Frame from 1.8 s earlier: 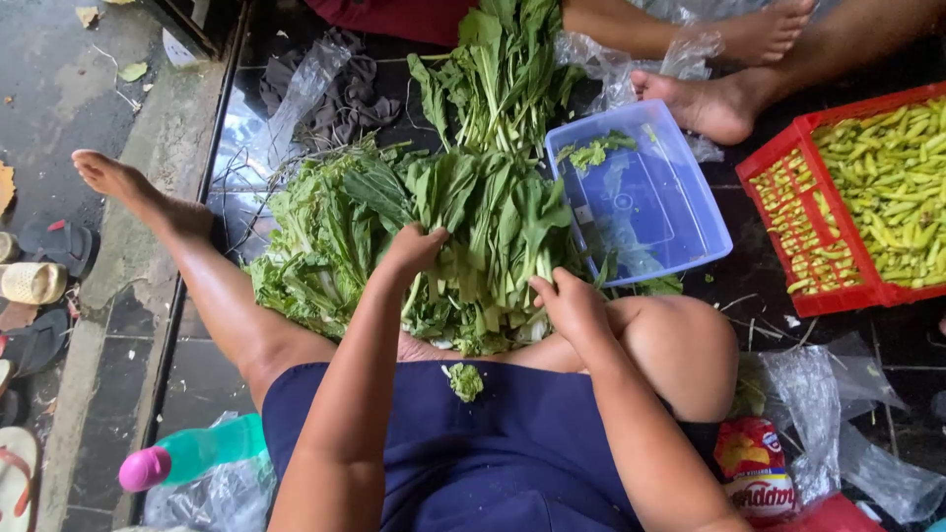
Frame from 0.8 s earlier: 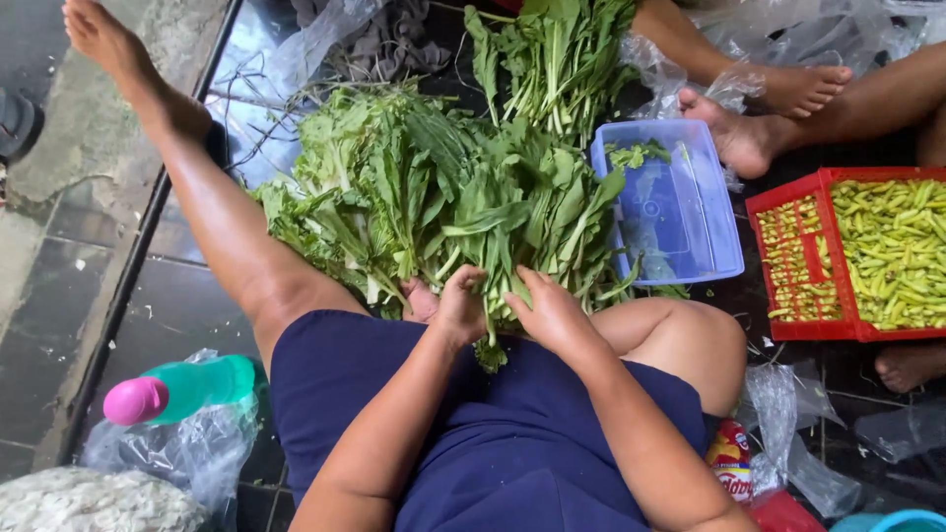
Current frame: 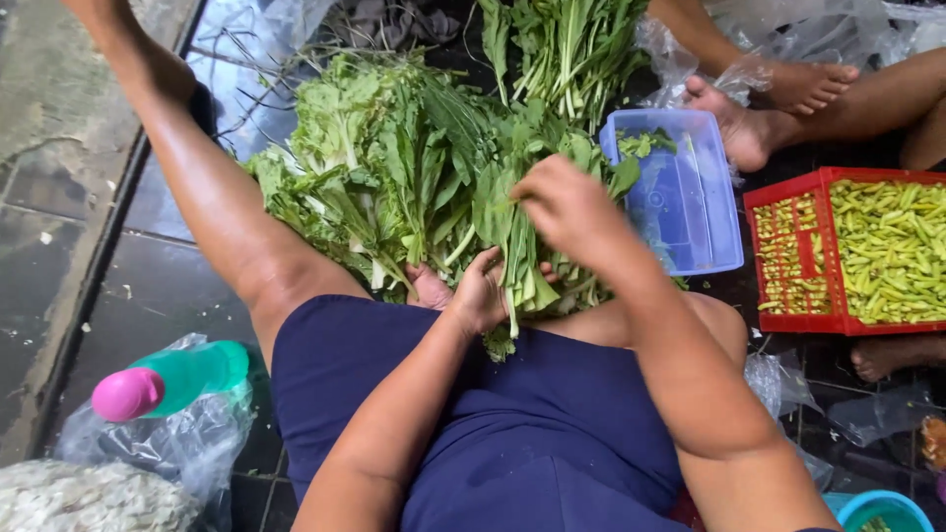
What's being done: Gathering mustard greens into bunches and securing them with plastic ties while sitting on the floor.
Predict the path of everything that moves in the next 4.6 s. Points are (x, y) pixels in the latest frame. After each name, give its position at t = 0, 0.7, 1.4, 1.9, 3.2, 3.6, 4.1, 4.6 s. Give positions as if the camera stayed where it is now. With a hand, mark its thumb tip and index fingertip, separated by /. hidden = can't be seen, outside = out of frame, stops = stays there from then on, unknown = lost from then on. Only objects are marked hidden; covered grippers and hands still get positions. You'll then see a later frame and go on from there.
bunch of mustard greens: (511, 244) (523, 249) (517, 254) (515, 249) (463, 236) (459, 233) (460, 233) (435, 222)
left hand: (498, 245)/(535, 255) (489, 230)/(542, 244) (525, 250)/(536, 251) (516, 258)/(541, 265) (492, 254)/(508, 257) (497, 254)/(505, 264) (502, 256)/(509, 269) (476, 229)/(488, 235)
right hand: (531, 202)/(522, 199) (532, 323)/(542, 313) (571, 376)/(560, 368) (678, 299)/(663, 265) (562, 223)/(582, 222) (552, 241)/(569, 250) (538, 176)/(533, 212) (506, 170)/(564, 173)

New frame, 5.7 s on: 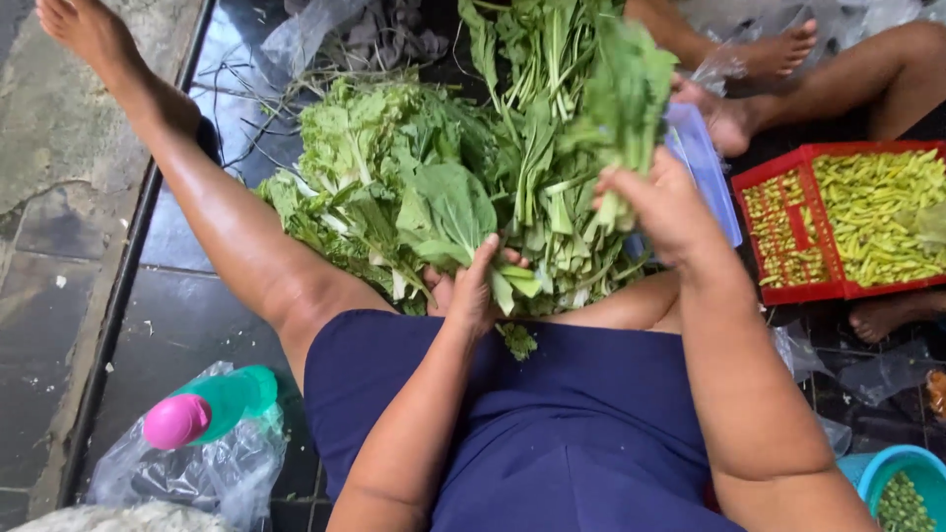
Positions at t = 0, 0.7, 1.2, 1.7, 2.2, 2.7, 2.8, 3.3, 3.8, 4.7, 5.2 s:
bunch of mustard greens: (458, 229) (476, 248) (484, 286) (420, 318) (511, 304) (514, 308) (516, 290) (673, 328) (666, 368) (660, 359) (673, 360)
thin plastic tie: hidden hidden hidden hidden hidden (832, 274) (823, 265) (704, 319) (603, 366) (596, 368) (660, 379)
left hand: (496, 237)/(511, 254) (498, 247)/(523, 254) (510, 345)/(506, 329) (423, 363)/(440, 350) (493, 339)/(518, 317) (510, 346)/(518, 322) (506, 332)/(517, 303) (726, 405)/(704, 397) (699, 435)/(658, 387) (575, 350)/(542, 359) (667, 374)/(672, 370)
right hand: (602, 171)/(613, 160) (495, 355)/(529, 269) (560, 368)/(585, 299) (773, 322)/(774, 315) (688, 323)/(684, 318) (861, 286)/(853, 289) (854, 279)/(847, 269) (658, 393)/(652, 396) (682, 422)/(688, 405) (667, 401)/(655, 379) (678, 397)/(660, 380)

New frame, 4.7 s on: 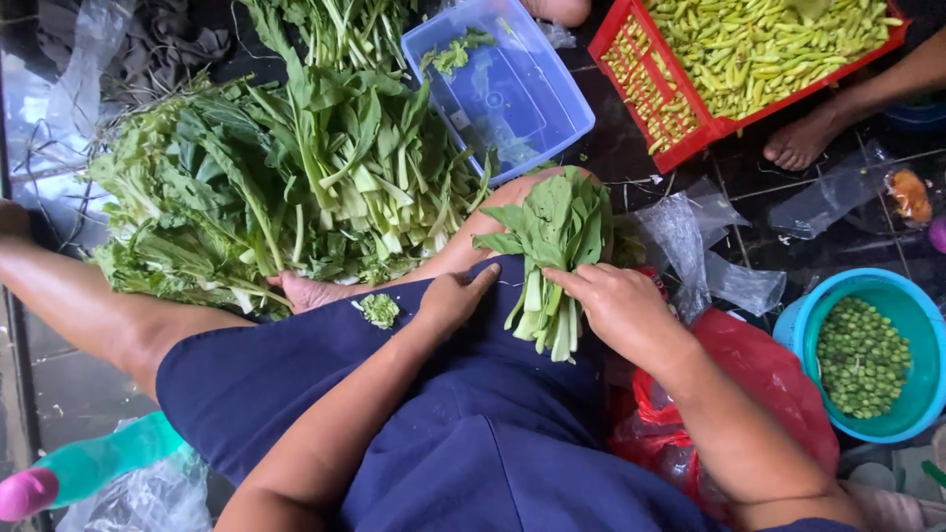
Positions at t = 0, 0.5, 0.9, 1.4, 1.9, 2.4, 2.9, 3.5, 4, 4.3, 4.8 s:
bunch of mustard greens: (551, 251) (555, 249) (564, 242) (569, 244) stops
thin plastic tie: (510, 284) (548, 274) (576, 271) (580, 273) (585, 276) (590, 278) (575, 282) (580, 276) (581, 277) stops
left hand: (493, 273)/(477, 292) (542, 268)/(548, 261) (574, 282)/(560, 267) (587, 292)/(582, 287) (587, 290)/(579, 284) (583, 284)/(580, 278) (568, 285)/(566, 277) (579, 291)/(578, 286) (539, 285)/(536, 283) (572, 280)/(562, 273) (572, 283)/(566, 278)
right hand: (569, 291)/(555, 273) (581, 282)/(563, 272) (585, 284)/(593, 262) (596, 266)/(601, 250) (588, 275)/(586, 267) (601, 279)/(601, 275) (579, 296)/(588, 278) (585, 281)/(573, 278) (616, 271)/(613, 275) (609, 288)/(612, 288) (574, 281)/(578, 271)

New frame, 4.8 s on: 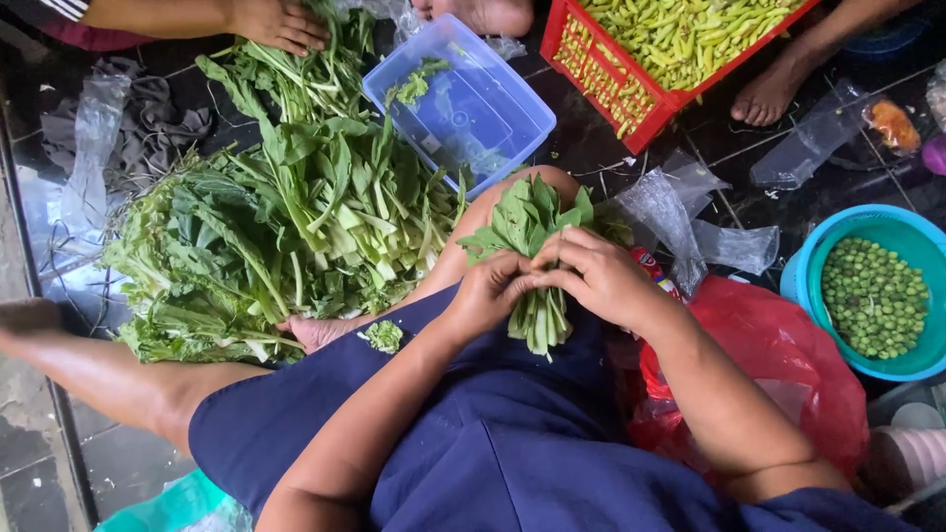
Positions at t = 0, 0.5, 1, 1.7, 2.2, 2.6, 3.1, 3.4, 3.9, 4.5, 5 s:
bunch of mustard greens: (532, 248) (537, 249) (530, 249) (533, 245) (532, 247) (535, 254) (526, 261) (511, 201) (459, 90) (451, 104) (451, 104)
left hand: (541, 282)/(536, 278) (540, 280)/(538, 274) (536, 282)/(530, 233) (537, 280)/(536, 254) (547, 287)/(540, 281) (528, 275)/(521, 279) (499, 278)/(510, 295) (493, 249)/(504, 250) (329, 226)/(320, 208) (361, 222)/(351, 214) (319, 217)/(305, 227)
right hand: (537, 279)/(540, 269) (556, 275)/(556, 269) (551, 278)/(551, 273) (546, 276)/(551, 272) (556, 286)/(551, 284) (563, 273)/(567, 270) (554, 297)/(562, 293) (522, 257)/(534, 225) (451, 90)/(490, 102) (356, 191)/(352, 206) (374, 170)/(373, 181)

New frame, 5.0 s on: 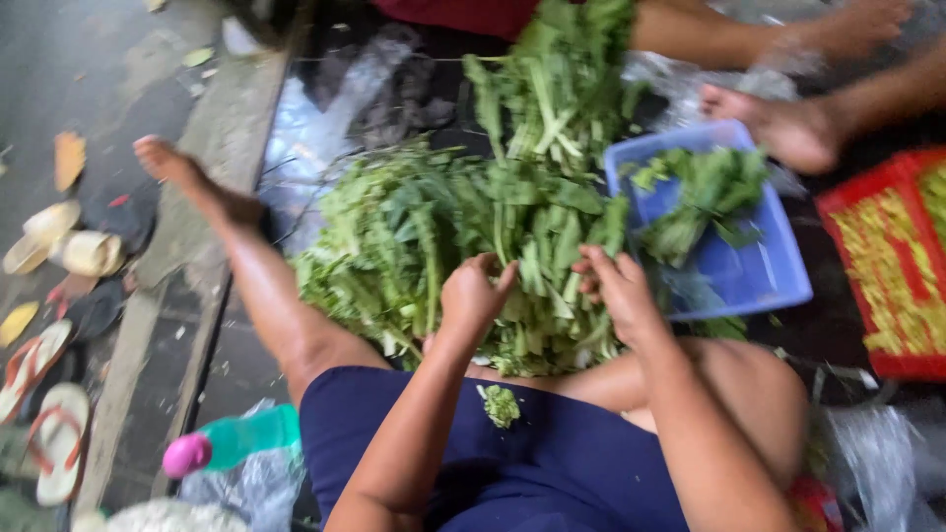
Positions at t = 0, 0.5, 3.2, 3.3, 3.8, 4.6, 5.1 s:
bunch of mustard greens: hidden hidden hidden hidden hidden (496, 228) (496, 257)
left hand: (516, 267)/(495, 264) (322, 222)/(296, 189) unknown
right hand: (595, 249)/(585, 254) (648, 252)/(647, 241) (586, 286)/(594, 262) (587, 288)/(595, 262) (598, 279)/(603, 276) (591, 269)/(587, 258) (545, 298)/(536, 279)

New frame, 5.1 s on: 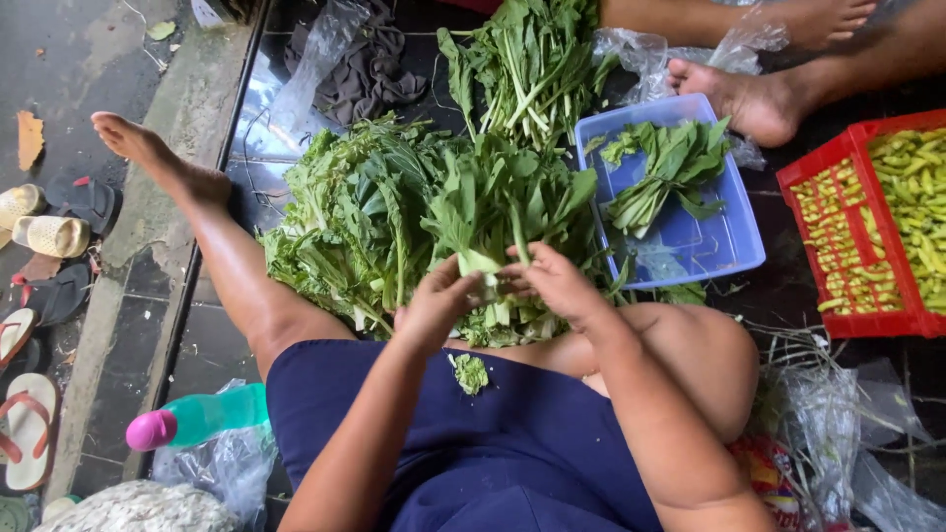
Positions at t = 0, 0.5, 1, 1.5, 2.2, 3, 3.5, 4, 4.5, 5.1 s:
bunch of mustard greens: (470, 229) (554, 209) (686, 304) (673, 308) (657, 313) (599, 326) (419, 329) (453, 297) (468, 295) (470, 292)
left hand: (476, 276)/(462, 258) (517, 287)/(508, 265) (516, 230)/(502, 214) (460, 298)/(510, 269) (586, 371)/(590, 335) (612, 328)/(629, 343) (451, 324)/(452, 319) (493, 305)/(500, 311) (505, 303)/(516, 292) (505, 303)/(512, 286)
right hand: (519, 269)/(510, 251) (579, 234)/(579, 246) (698, 369)/(722, 348) (663, 346)/(720, 328) (623, 333)/(634, 321) (617, 369)/(635, 338) (516, 260)/(526, 249) (523, 258)/(546, 236) (560, 201)/(576, 192) (586, 254)/(598, 238)

